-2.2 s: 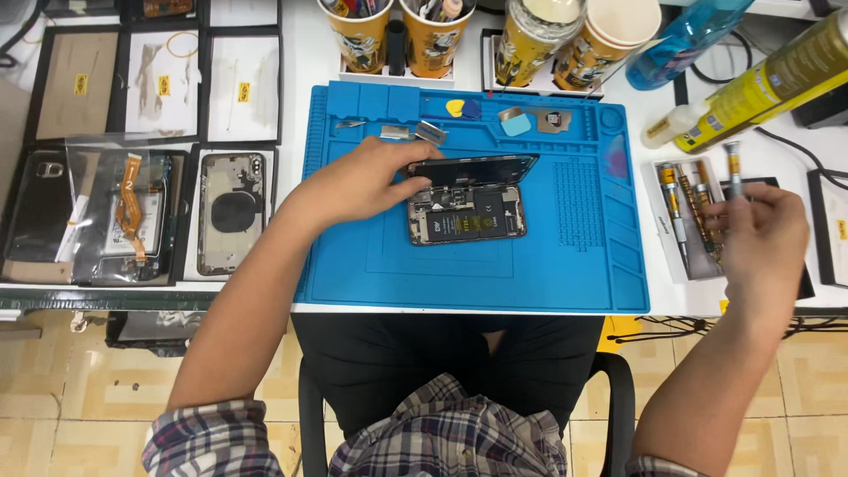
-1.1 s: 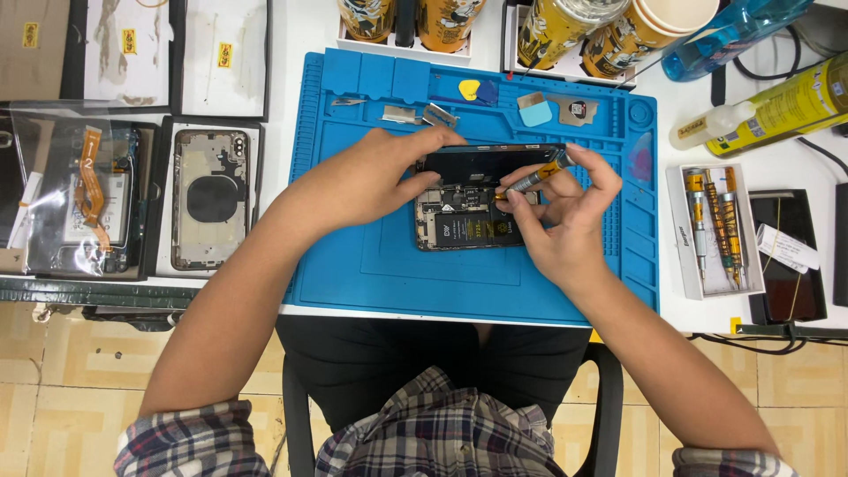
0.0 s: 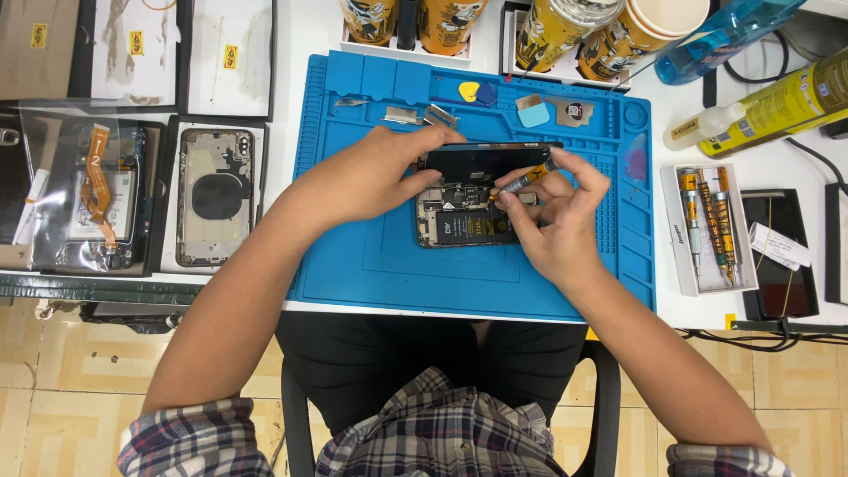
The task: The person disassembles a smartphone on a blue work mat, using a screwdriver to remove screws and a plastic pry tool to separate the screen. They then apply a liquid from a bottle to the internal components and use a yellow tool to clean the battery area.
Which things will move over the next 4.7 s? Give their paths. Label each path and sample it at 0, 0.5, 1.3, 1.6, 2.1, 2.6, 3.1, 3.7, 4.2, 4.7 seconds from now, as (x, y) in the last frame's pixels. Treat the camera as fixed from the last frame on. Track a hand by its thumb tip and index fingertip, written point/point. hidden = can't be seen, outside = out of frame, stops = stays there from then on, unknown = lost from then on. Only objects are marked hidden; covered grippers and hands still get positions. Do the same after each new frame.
silver and orange precision screwdriver: (522, 182) (509, 192) (500, 189) (505, 187) (508, 182) (557, 173) (640, 243) (631, 219) (624, 221) (653, 201)
left hand: (434, 178)/(463, 145) (433, 179)/(464, 143) (431, 175)/(463, 139) (432, 175)/(461, 139) (434, 175)/(464, 137) (438, 166)/(468, 128) (432, 169)/(461, 136) stops
right hand: (511, 198)/(556, 152) (503, 208)/(519, 184) (496, 208)/(504, 173) (498, 201)/(514, 165) (498, 197)/(519, 158) (529, 191)/(606, 138) (625, 221)/(606, 208) (618, 198)/(603, 186) (609, 198)/(605, 191) (623, 194)/(628, 182)

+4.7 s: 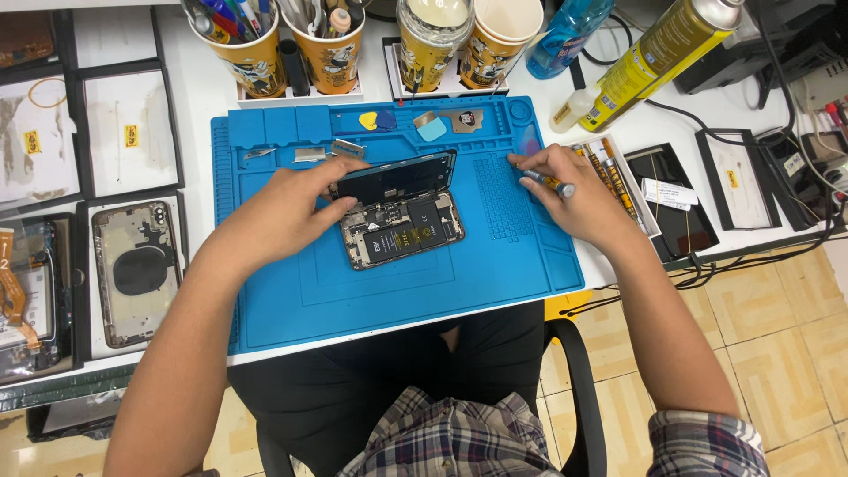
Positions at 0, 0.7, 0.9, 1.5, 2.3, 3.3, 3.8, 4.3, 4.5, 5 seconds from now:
silver and orange precision screwdriver: (547, 182) (427, 191) (424, 193) (419, 199) (402, 208) (406, 204) (405, 202) (510, 202) (544, 215) (530, 202)
right hand: (521, 181)/(523, 170) (421, 204)/(439, 156) (417, 207)/(431, 157) (411, 211)/(422, 172) (407, 217)/(390, 188) (405, 218)/(401, 175) (409, 214)/(400, 171) (476, 205)/(477, 177) (518, 207)/(501, 191) (546, 200)/(505, 181)

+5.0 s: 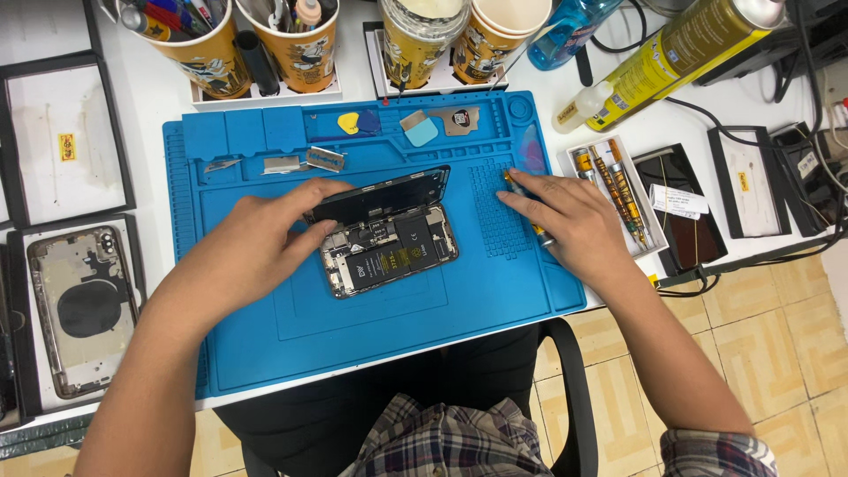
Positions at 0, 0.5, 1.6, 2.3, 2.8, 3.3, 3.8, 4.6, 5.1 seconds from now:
opened smartphone with hinged black screen: (386, 231) (385, 230) (387, 231) (368, 236) stops
silver and orange precision screwdriver: (530, 215) (526, 215) (583, 196) (409, 212) (404, 215) (403, 227) (403, 216) (385, 241) (373, 242)
right hand: (547, 210)/(504, 193) (535, 208)/(497, 191) (556, 193)/(561, 185) (407, 222)/(430, 177) (403, 225)/(420, 180) (399, 235)/(412, 203) (401, 226)/(416, 183) (388, 260)/(381, 237) (383, 256)/(366, 231)

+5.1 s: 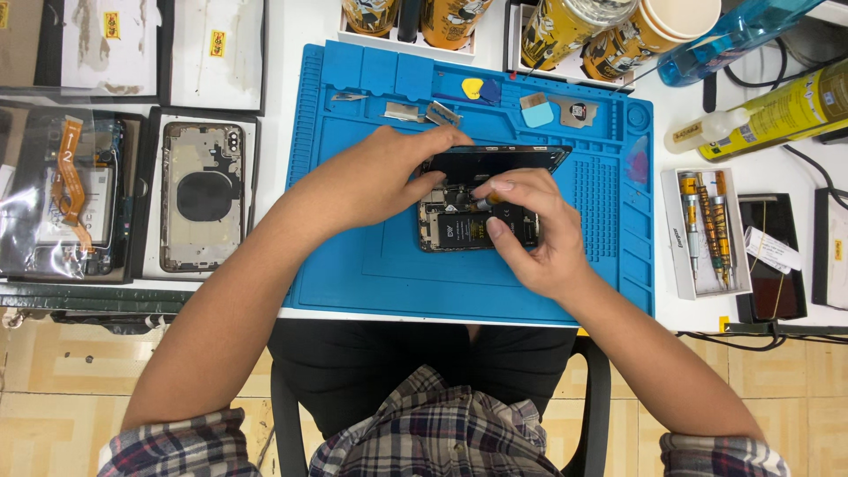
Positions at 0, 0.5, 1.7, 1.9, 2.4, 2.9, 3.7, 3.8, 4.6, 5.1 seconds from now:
silver and orange precision screwdriver: (492, 199) (495, 193) (668, 227) (636, 225) (616, 216) (634, 212) (678, 194) (660, 209) (640, 214) (629, 214)
right hand: (492, 216)/(492, 186) (479, 214)/(497, 172) (639, 211)/(628, 193) (631, 212)/(608, 197) (618, 203)/(592, 191) (610, 199)/(604, 193) (647, 186)/(638, 171) (624, 194)/(613, 176) (615, 196)/(601, 188) (605, 195)/(593, 189)

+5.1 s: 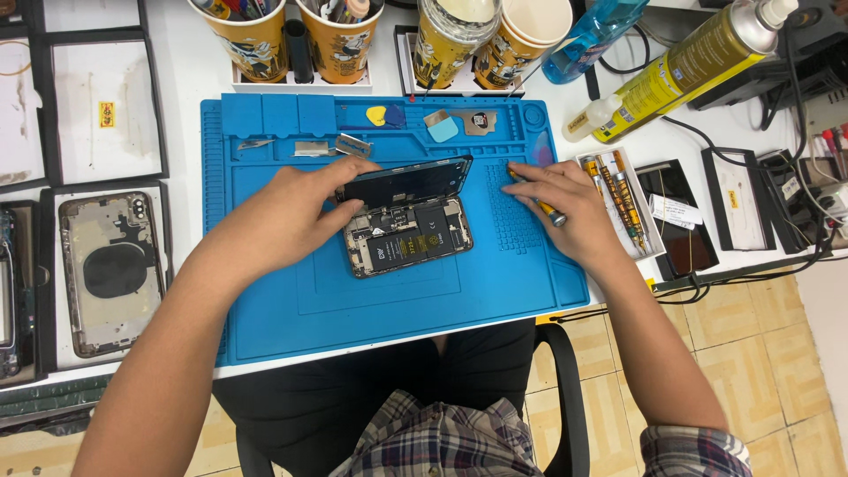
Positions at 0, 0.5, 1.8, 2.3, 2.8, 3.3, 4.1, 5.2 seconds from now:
silver and orange precision screwdriver: (542, 205) (543, 205) (606, 211) stops
silver and orange precision screwdriver: (625, 201) (625, 201) (625, 201) (625, 201) (625, 201) (625, 201) (626, 195) (672, 183)
small metal connector bracket: hidden hidden hidden (405, 224) (526, 163) (513, 167) stops
right hand: (517, 193)/(505, 189) (520, 195)/(519, 196) (426, 219)/(420, 214) (417, 225)/(416, 220) (537, 161)/(534, 156) (660, 171)/(651, 168) (620, 215)/(617, 205) (646, 189)/(669, 181)

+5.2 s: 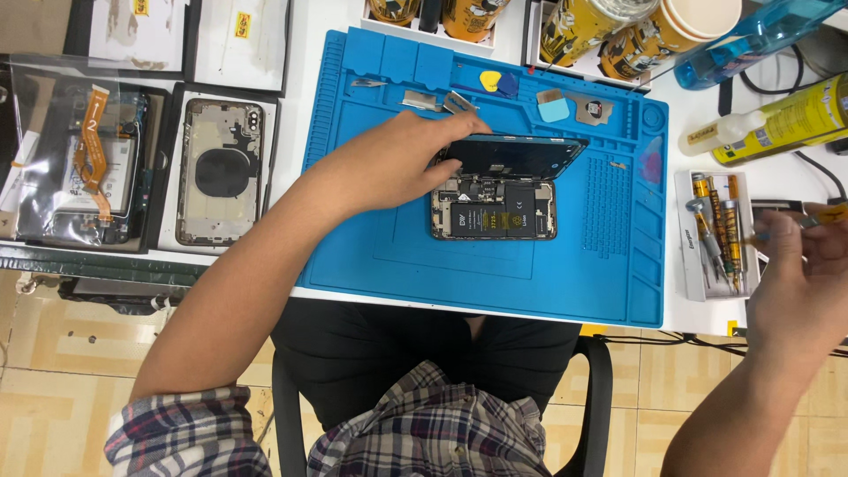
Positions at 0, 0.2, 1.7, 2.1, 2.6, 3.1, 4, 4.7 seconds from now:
silver and orange precision screwdriver: (804, 221) (671, 197) (519, 168) (526, 180) (522, 194) (521, 190) (511, 182) (624, 219)
left hand: (458, 170)/(486, 139) (460, 168)/(489, 137) (468, 158)/(486, 131) (463, 153)/(482, 130) (471, 171)/(481, 146) (476, 166)/(479, 139) (474, 165)/(487, 132) (485, 165)/(486, 135)
right hand: (770, 220)/(804, 217) (647, 201)/(793, 133) (499, 178)/(525, 142) (503, 179)/(509, 148) (498, 191)/(514, 154) (500, 196)/(511, 156) (491, 197)/(513, 140) (573, 216)/(582, 187)

